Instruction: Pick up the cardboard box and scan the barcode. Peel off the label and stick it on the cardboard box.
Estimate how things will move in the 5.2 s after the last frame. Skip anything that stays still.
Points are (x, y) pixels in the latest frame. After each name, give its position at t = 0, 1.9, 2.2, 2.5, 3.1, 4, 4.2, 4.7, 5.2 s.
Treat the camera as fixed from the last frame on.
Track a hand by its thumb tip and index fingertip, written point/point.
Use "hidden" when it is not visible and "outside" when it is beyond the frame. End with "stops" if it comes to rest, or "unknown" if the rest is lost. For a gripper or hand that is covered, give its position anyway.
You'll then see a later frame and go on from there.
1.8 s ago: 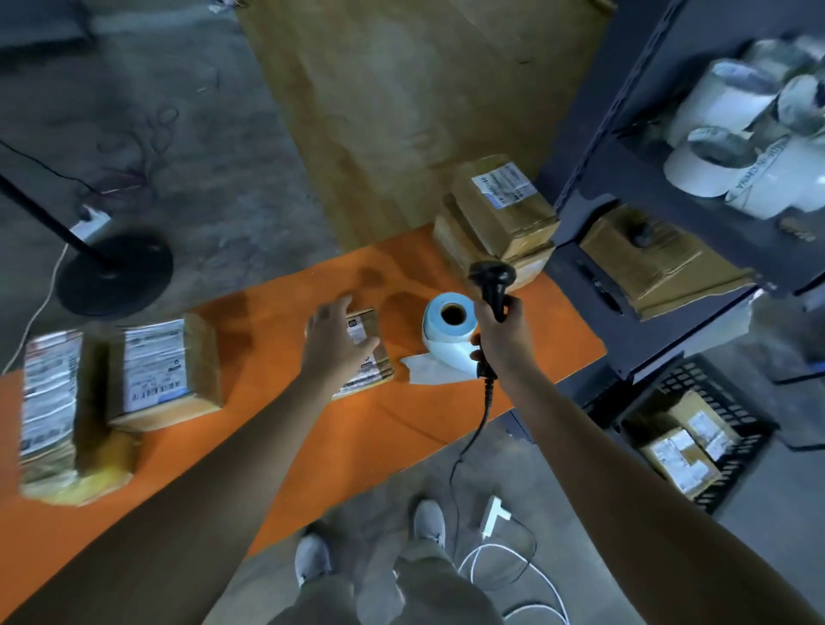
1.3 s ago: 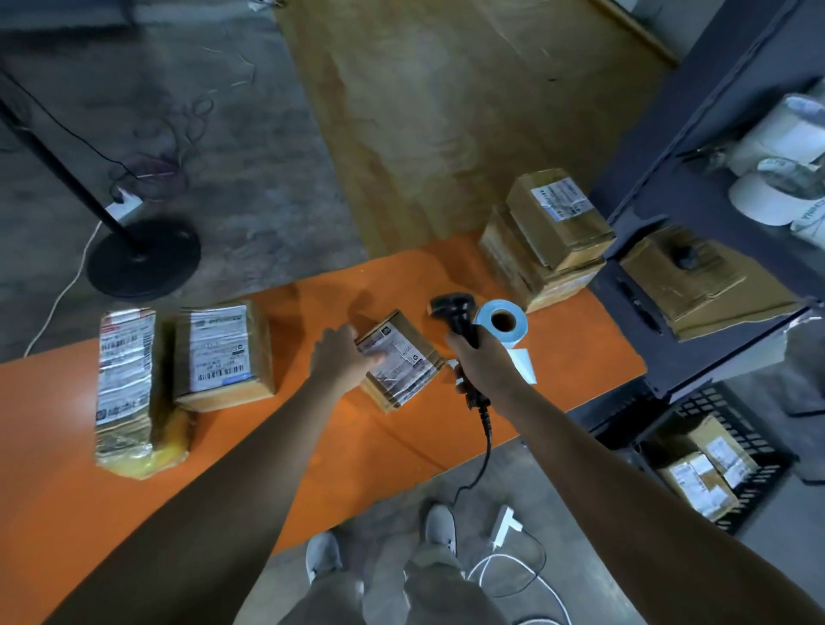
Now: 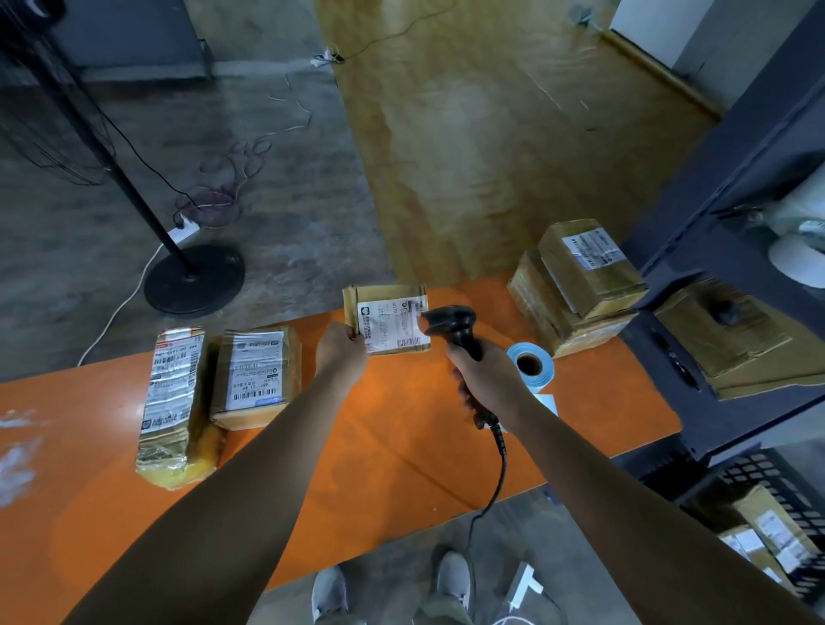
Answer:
black handheld barcode scanner: (465, 354) (627, 387) (637, 384) (643, 379) (639, 415) stops
small square cardboard box: (388, 320) (436, 360) (464, 345) (451, 345) stops
blue label roll: (528, 367) (528, 367) (528, 367) (528, 367) (528, 367) (551, 353) (556, 349) (548, 334) (546, 341)
small white sticker label: hidden hidden hidden hidden hidden (545, 369) (553, 357) (548, 341) (551, 343)
left hand: (356, 334)/(355, 337) (437, 361)/(411, 339) (490, 358)/(464, 331) (526, 361)/(501, 335) (524, 363)/(497, 334) (533, 319)/(539, 334) (544, 328)/(537, 324) (530, 316)/(519, 309) (530, 324)/(522, 316)
right hand: (446, 344)/(449, 362) (581, 372)/(577, 391) (589, 377)/(589, 392) (597, 376)/(602, 384) (547, 355)/(565, 356) (574, 350)/(565, 333) (570, 349)/(562, 325) (574, 333)/(578, 319) (576, 335)/(572, 326)

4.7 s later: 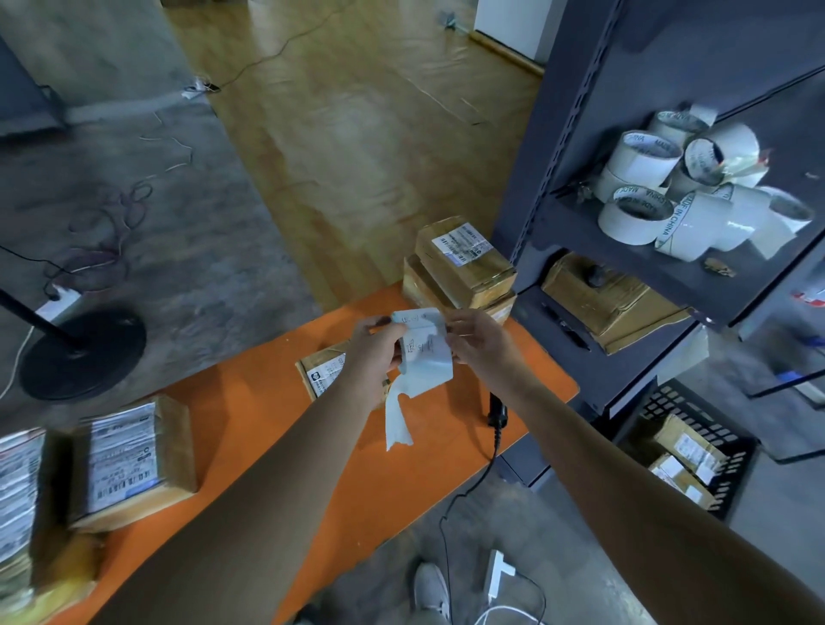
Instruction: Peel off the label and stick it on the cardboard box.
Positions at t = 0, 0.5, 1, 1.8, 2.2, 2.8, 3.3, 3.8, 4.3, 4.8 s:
blue label roll: (421, 341) (421, 348) (419, 353) (435, 379) (439, 383) (430, 386) (437, 379) (438, 370) (428, 397) (428, 397)
small white sticker label: (424, 348) (426, 350) (428, 355) (419, 361) (417, 363) (407, 350) (386, 348) (378, 366) (363, 369) (345, 372)
left hand: (403, 327)/(395, 321) (403, 335)/(399, 327) (402, 340)/(397, 336) (408, 359)/(418, 352) (399, 356)/(399, 358) (388, 345)/(388, 349) (365, 351)/(368, 350) (361, 367)/(363, 365) (343, 368)/(344, 370) (323, 376)/(327, 379)
right hand: (444, 335)/(442, 322) (447, 336)/(442, 328) (455, 344)/(448, 343) (440, 360)/(442, 363) (434, 358)/(437, 359) (424, 380)/(427, 340) (439, 376)/(432, 343) (423, 390)/(427, 371) (387, 350)/(389, 364) (363, 358)/(363, 364)

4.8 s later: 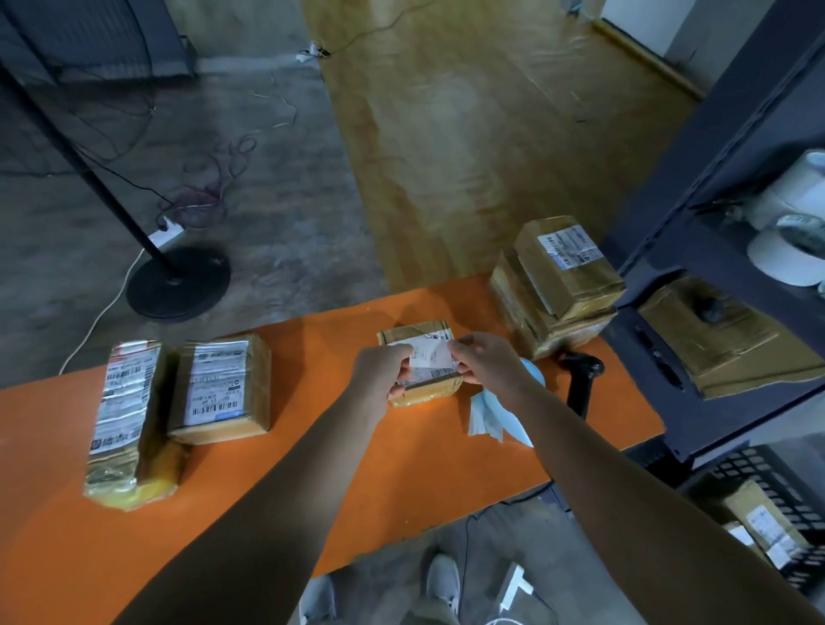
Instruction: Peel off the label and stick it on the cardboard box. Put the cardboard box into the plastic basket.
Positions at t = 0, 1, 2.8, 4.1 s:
small square cardboard box: (420, 362) (420, 362) (541, 468) outside
small white sticker label: (429, 353) (415, 337) (546, 417) outside
left hand: (408, 352)/(411, 356) (387, 337)/(387, 330) (520, 413)/(512, 380) outside
right hand: (449, 343)/(448, 349) (434, 323)/(438, 336) (595, 415)/(604, 411) outside

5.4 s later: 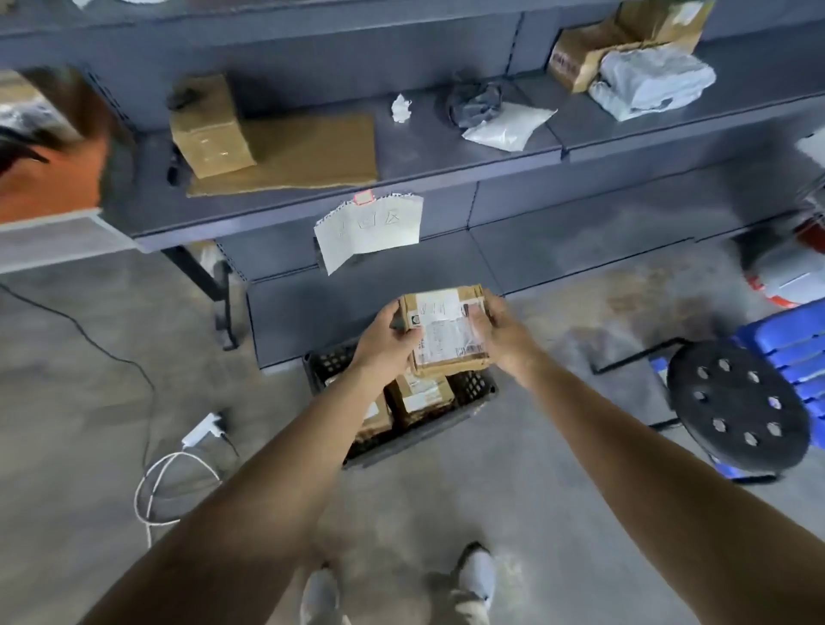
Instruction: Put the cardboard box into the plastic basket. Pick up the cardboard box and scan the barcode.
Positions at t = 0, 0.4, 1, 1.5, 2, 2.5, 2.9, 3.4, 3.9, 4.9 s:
small square cardboard box: (446, 330) (441, 349) (424, 373) (425, 374) (425, 374) hidden hidden hidden hidden hidden
small white sticker label: (438, 305) (435, 334) (418, 362) (421, 363) (421, 363) hidden hidden hidden hidden hidden
left hand: (419, 331)/(403, 299) (425, 359)/(412, 339) (424, 384)/(402, 371) (425, 351)/(384, 323) (328, 423)/(234, 358) outside outside outside outside outside
right hand: (472, 304)/(467, 293) (456, 335)/(453, 330) (436, 363)/(435, 357) (454, 338)/(471, 314) (379, 358)/(401, 287) outside outside outside outside outside

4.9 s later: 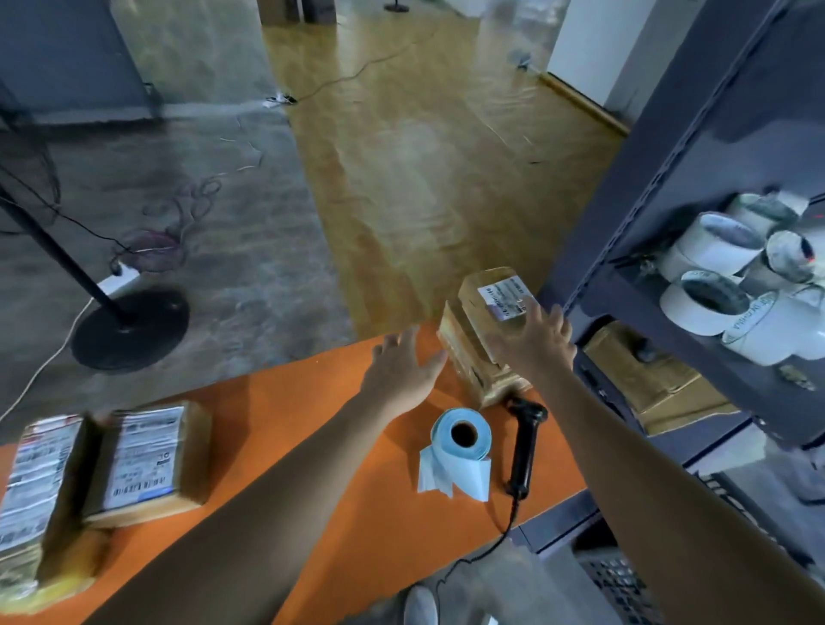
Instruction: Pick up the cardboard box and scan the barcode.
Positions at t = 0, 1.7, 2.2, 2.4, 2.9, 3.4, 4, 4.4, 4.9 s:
black handheld barcode scanner: (525, 445) (520, 440) (521, 443) (526, 436) (457, 417) (360, 436) (336, 442) (348, 446) (396, 466)
oblong cardboard box: (503, 313) hidden hidden hidden (350, 360) (307, 368) (301, 369) (313, 376) (353, 421)
right hand: (488, 333)/(528, 300) (508, 412)/(522, 401) (522, 418)/(530, 432) (519, 410)/(515, 436) (439, 389)/(435, 418) (342, 403)/(350, 433) (323, 408)/(336, 441) (341, 405)/(351, 437) (395, 425)/(399, 452)

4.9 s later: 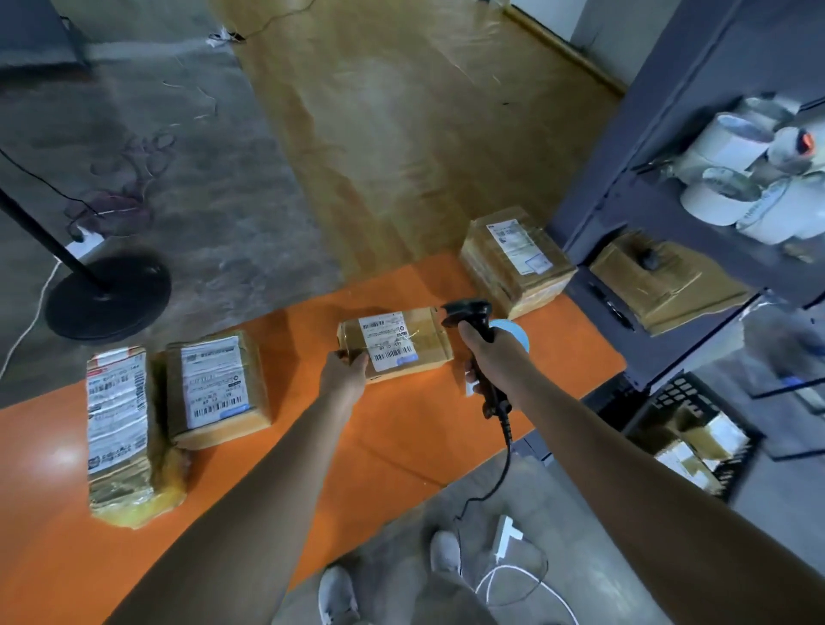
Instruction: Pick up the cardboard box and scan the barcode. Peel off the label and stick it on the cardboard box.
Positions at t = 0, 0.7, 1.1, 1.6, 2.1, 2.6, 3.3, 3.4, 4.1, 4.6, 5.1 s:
black handheld barcode scanner: (482, 348) (581, 336) (585, 338) (589, 340) (588, 371) stops
blue label roll: (508, 339) (508, 339) (508, 339) (508, 339) (503, 341) (507, 331) (528, 290) (528, 288) (518, 292) (517, 296) (513, 312)
oblong cardboard box: (394, 343) (371, 346) stops
small white sticker label: hidden hidden hidden hidden hidden hidden (522, 291) (521, 290) (514, 306) (520, 308) (519, 300)
left hand: (363, 354)/(349, 357) (469, 327)/(435, 301) (510, 332)/(484, 310) (504, 336)/(475, 316) (466, 346)/(448, 322) (474, 334)/(470, 336) (510, 293)/(497, 287) (504, 289)/(496, 290) (493, 294)/(492, 303) (492, 293)/(489, 301) (481, 286)/(481, 303)
right hand: (462, 323)/(463, 350) (546, 320)/(548, 340) unknown

